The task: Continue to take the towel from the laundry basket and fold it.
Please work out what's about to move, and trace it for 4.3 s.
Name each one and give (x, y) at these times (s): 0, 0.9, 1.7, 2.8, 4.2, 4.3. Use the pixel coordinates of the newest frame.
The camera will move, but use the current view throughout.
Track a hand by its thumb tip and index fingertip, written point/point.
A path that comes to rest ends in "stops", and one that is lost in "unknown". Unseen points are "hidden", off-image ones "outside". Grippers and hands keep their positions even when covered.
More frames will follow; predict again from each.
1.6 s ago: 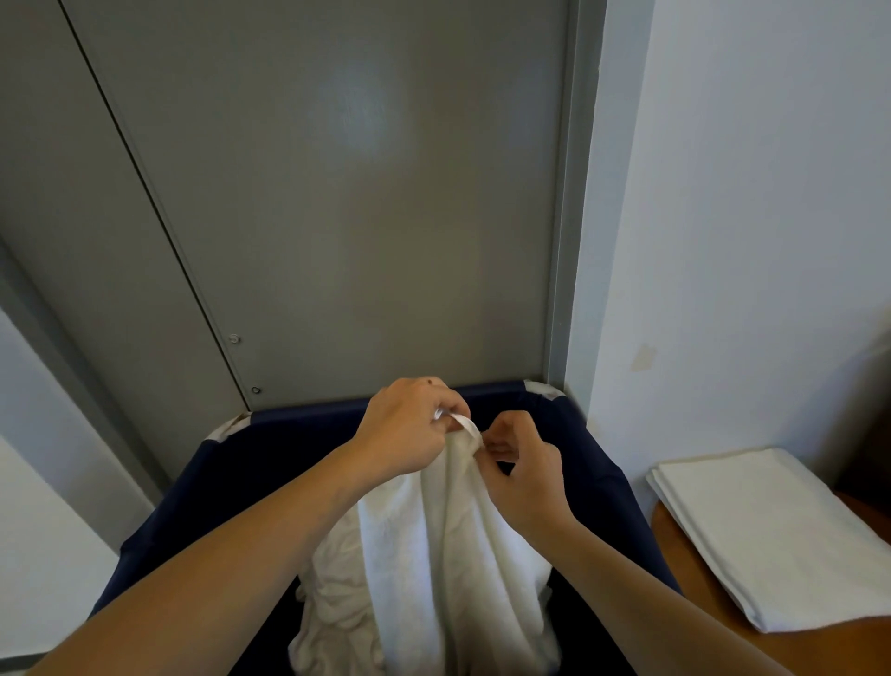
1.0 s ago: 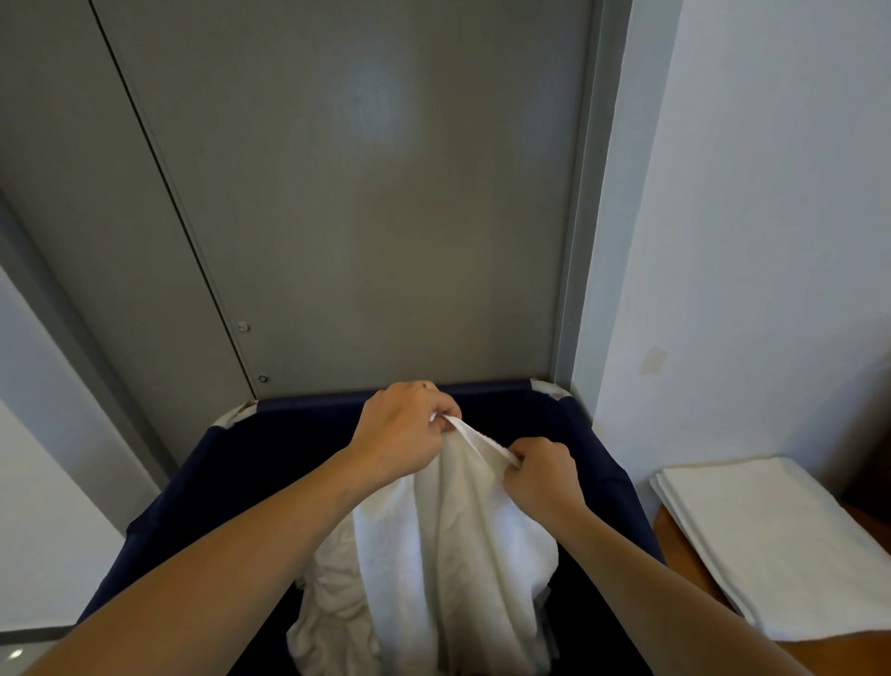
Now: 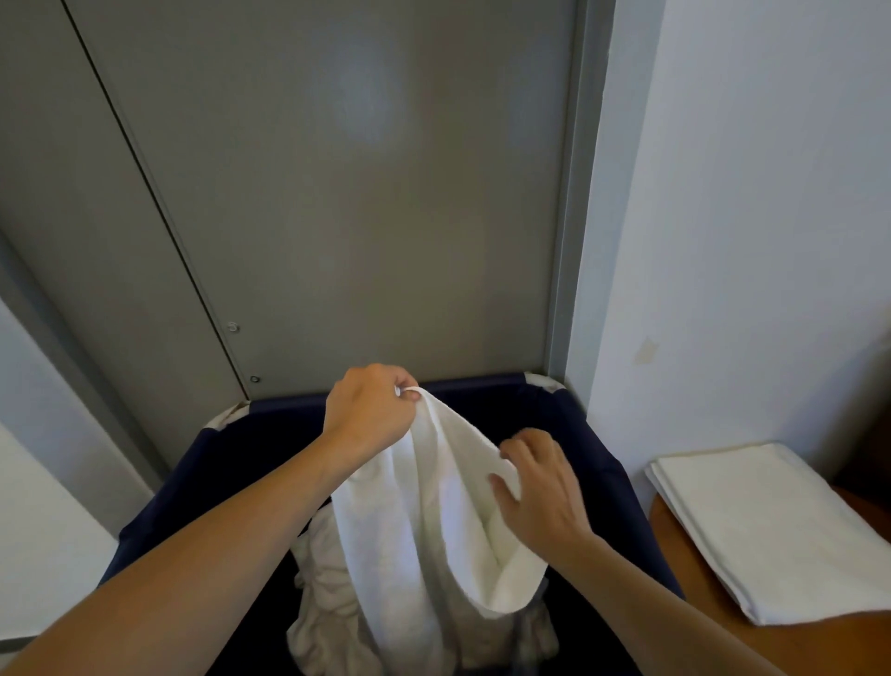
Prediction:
white towel: (434, 530) (423, 544) (457, 561) (423, 549) (417, 556) (427, 554)
left hand: (406, 387)/(416, 389) (368, 404)/(378, 408) (457, 453)/(446, 460) (411, 444)/(404, 456) (385, 363)/(414, 409) (388, 372)/(416, 405)
right hand: (492, 479)/(500, 456) (514, 483)/(514, 504) (483, 484)/(487, 454) (537, 499)/(531, 488) (404, 431)/(384, 415) (410, 428)/(392, 415)

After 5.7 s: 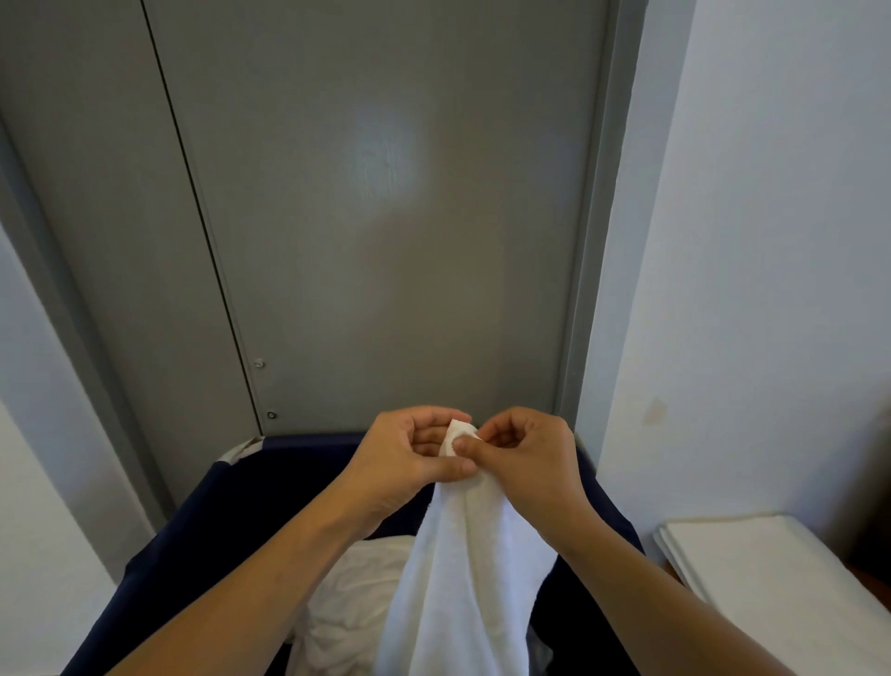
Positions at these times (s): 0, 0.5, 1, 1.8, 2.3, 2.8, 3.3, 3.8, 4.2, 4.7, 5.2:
white towel: (466, 565) (434, 561) (429, 536) (470, 477) (482, 447) (532, 448) outside hidden outside outside outside
left hand: (469, 468)/(469, 424) (387, 433)/(393, 406) (338, 421)/(340, 402) (359, 343)/(364, 335) (354, 317)/(360, 312) (365, 216)/(374, 209) (728, 129)/(757, 128) outside outside (877, 169)/outside (888, 331)/outside
right hand: (454, 440)/(476, 442) (520, 599)/(538, 582) (548, 508)/(554, 489) (598, 347)/(591, 346) (604, 315)/(601, 333) (765, 220)/(754, 242) unknown

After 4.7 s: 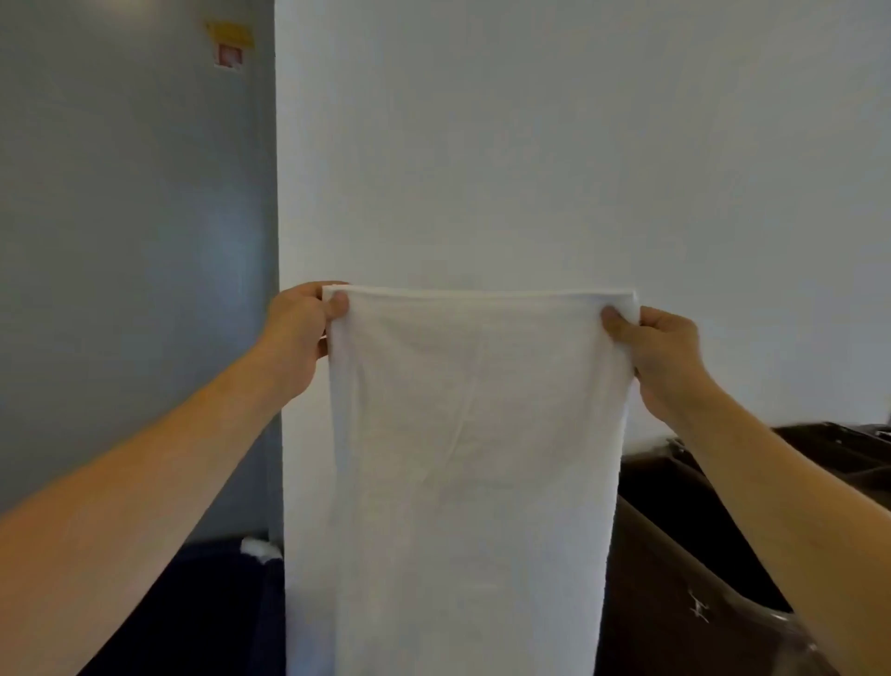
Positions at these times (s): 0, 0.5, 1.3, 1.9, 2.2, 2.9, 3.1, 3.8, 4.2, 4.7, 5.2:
white towel: (476, 474) (523, 565) outside outside outside outside outside outside outside (471, 655) (472, 665)
left hand: (344, 297)/(353, 286) (374, 440)/(388, 427) outside (389, 641)/(391, 634) (391, 667)/(377, 656) outside outside outside outside (417, 671)/(403, 661) outside
right hand: (602, 312)/(600, 328) (612, 427)/(606, 428) outside (532, 600)/(535, 604) (515, 628)/(518, 631) outside outside outside (523, 645)/(519, 663) (514, 614)/(509, 615) outside

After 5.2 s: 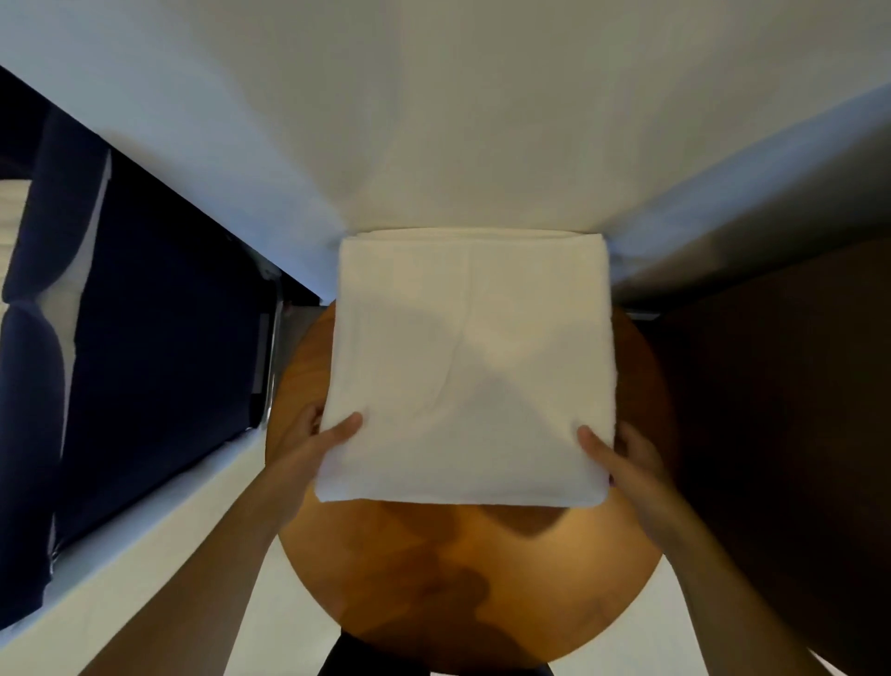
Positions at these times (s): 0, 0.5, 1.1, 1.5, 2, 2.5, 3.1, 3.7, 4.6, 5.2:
white towel: (18, 291) (18, 291) (18, 291) (18, 291) (18, 291) (18, 291) (18, 291) (18, 291) (18, 291) outside
left hand: (365, 410)/(349, 394) (384, 446)/(324, 413) (433, 418)/(399, 365) (432, 417)/(399, 363) (363, 492)/(328, 420) outside unknown
right hand: (577, 430)/(579, 419) (581, 453)/(611, 434) (505, 411)/(543, 362) (504, 410)/(541, 361) (438, 482)/(457, 403) outside unknown

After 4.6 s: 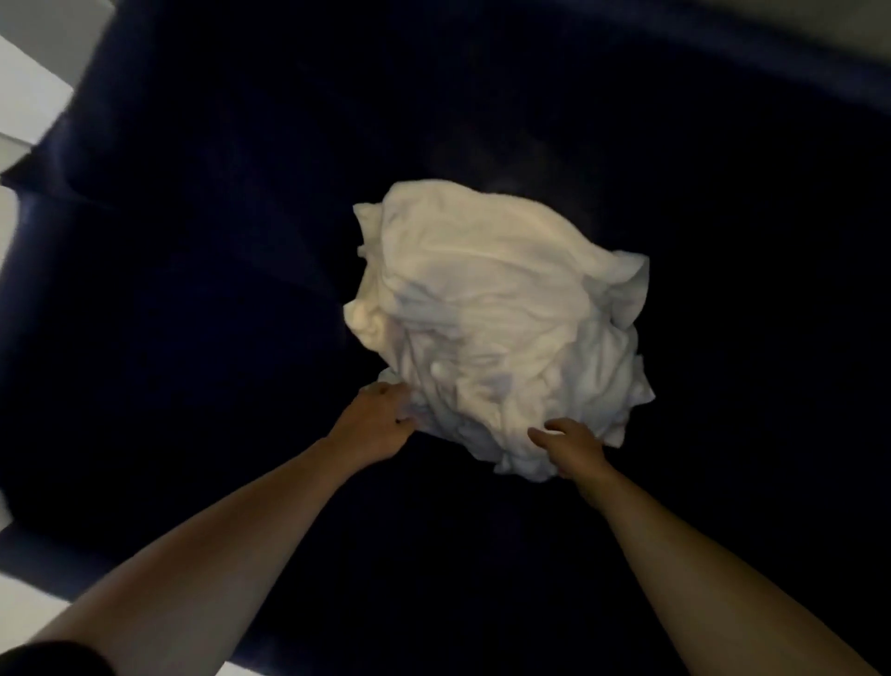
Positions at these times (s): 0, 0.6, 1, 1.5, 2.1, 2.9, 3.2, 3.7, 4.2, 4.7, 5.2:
white towel: (494, 321) (493, 308) (504, 340) (719, 543) hidden hidden hidden hidden hidden hidden hidden
left hand: (418, 415)/(415, 392) (419, 407)/(413, 387) (485, 398)/(479, 358) outside unknown
right hand: (523, 430)/(540, 430) (528, 377)/(526, 381) (540, 381)/(534, 387) outside unknown

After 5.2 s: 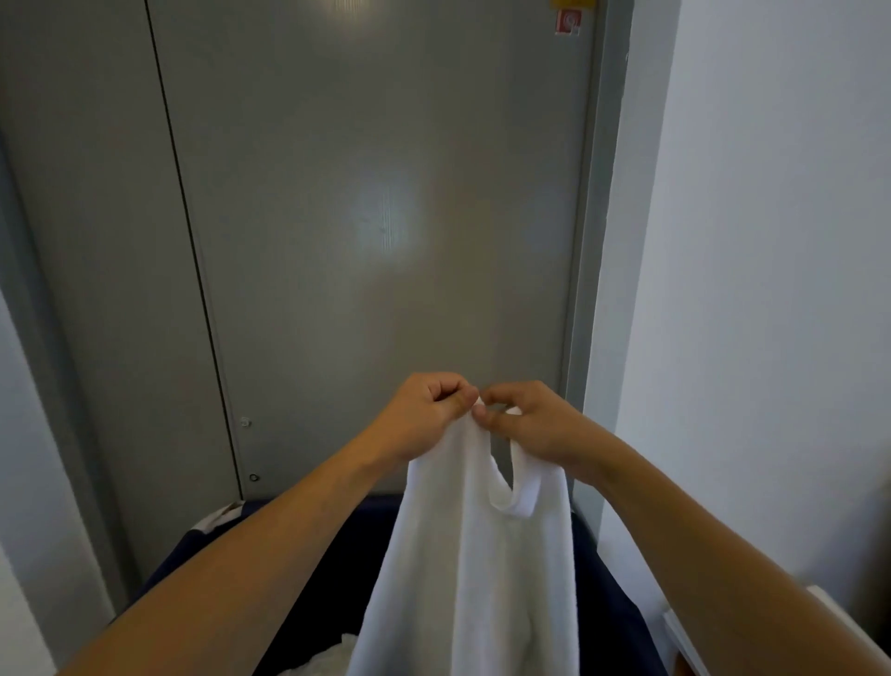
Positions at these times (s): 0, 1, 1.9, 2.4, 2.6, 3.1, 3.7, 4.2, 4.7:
white towel: (473, 557) (475, 542) (473, 543) (447, 558) (450, 554) (464, 557) (449, 570) (440, 578) (453, 562)
left hand: (474, 391)/(476, 413) (424, 409)/(414, 435) (415, 466)/(410, 488) (452, 386)/(456, 406) (448, 396)/(443, 420) (399, 434)/(396, 463) (442, 422)/(431, 453) (431, 417)/(427, 445) (413, 444)/(408, 473)
right hand: (471, 404)/(462, 415) (513, 396)/(511, 406) (515, 369)/(514, 391) (450, 405)/(440, 400) (451, 402)/(458, 420) (487, 390)/(493, 411) (457, 398)/(466, 423) (438, 424)/(431, 420) (489, 393)/(486, 415)

